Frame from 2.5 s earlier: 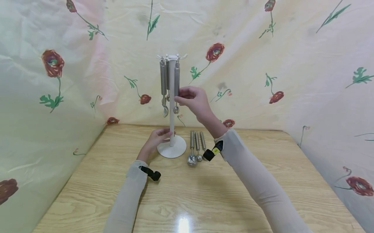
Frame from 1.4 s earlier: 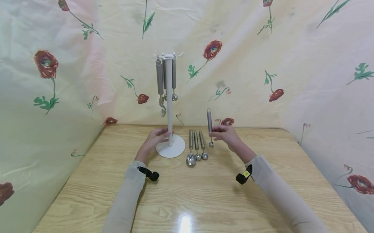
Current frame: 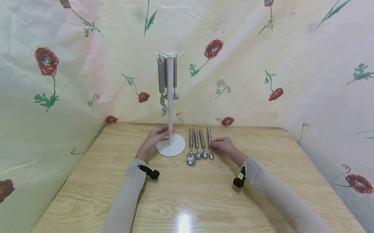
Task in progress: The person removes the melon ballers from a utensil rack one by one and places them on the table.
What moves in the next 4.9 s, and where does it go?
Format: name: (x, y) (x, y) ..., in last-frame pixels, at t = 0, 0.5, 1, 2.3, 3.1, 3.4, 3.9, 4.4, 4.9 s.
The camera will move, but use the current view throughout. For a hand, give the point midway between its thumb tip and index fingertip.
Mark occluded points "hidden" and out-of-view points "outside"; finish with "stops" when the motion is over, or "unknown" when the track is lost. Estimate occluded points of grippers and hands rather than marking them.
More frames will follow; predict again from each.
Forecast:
right hand: (215, 143) (214, 143) (214, 143) (210, 133) (179, 98) (172, 93) (166, 91) stops

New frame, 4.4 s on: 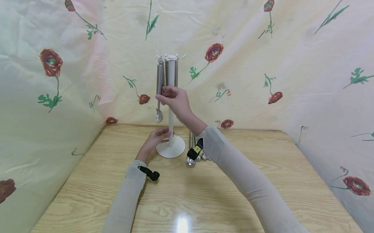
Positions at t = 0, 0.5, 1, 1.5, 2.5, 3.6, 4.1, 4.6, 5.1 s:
large steel melon baller: (159, 93) (161, 93) (162, 91) (158, 87) (182, 117) (216, 140) (216, 143) (214, 144) (213, 145)
right hand: (164, 93) (166, 92) (167, 91) (164, 88) (188, 117) (222, 138) (221, 139) (220, 142) (219, 142)

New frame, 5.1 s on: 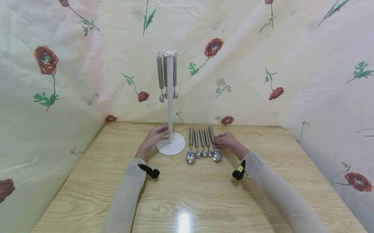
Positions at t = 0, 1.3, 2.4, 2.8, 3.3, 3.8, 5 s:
medium steel melon baller: (161, 78) (161, 78) (161, 78) (161, 78) (161, 78) (161, 78) (154, 83)
right hand: (220, 140) (220, 141) (220, 141) (221, 139) (213, 118) (186, 93) (162, 88)

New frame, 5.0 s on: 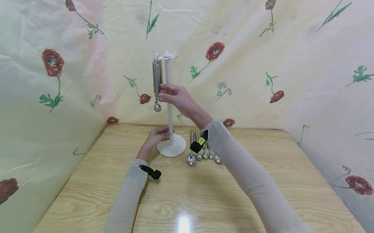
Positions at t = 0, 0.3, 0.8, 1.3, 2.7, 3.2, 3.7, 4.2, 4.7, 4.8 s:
medium steel melon baller: (157, 85) (157, 87) (158, 88) (156, 85) (206, 124) (220, 131) (225, 135) (225, 139) stops
right hand: (165, 90) (163, 91) (163, 91) (162, 89) (212, 126) (226, 132) (230, 136) (230, 140) stops

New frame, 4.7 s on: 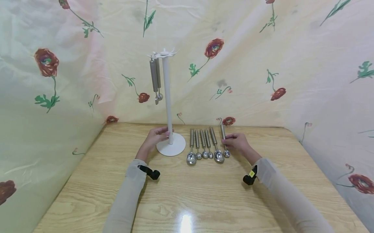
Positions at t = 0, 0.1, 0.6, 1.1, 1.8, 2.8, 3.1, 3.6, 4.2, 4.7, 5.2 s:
medium steel melon baller: (224, 139) (224, 139) (222, 141) (221, 142) (220, 142) (222, 143) (222, 144) (222, 143) (222, 143) stops
right hand: (229, 140) (229, 140) (228, 140) (228, 141) (228, 140) (228, 141) (228, 141) (228, 141) (228, 141) (226, 133) (197, 107)

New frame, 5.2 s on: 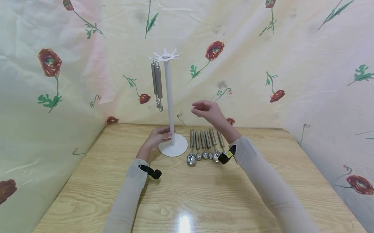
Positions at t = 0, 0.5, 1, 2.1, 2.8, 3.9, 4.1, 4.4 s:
fluted steel melon baller: (159, 87) (159, 87) (158, 87) (158, 89) (179, 97) (231, 126) (233, 130) (234, 135)
right hand: (198, 108) (173, 93) (166, 91) (162, 92) (184, 100) (236, 126) (239, 130) (239, 135)

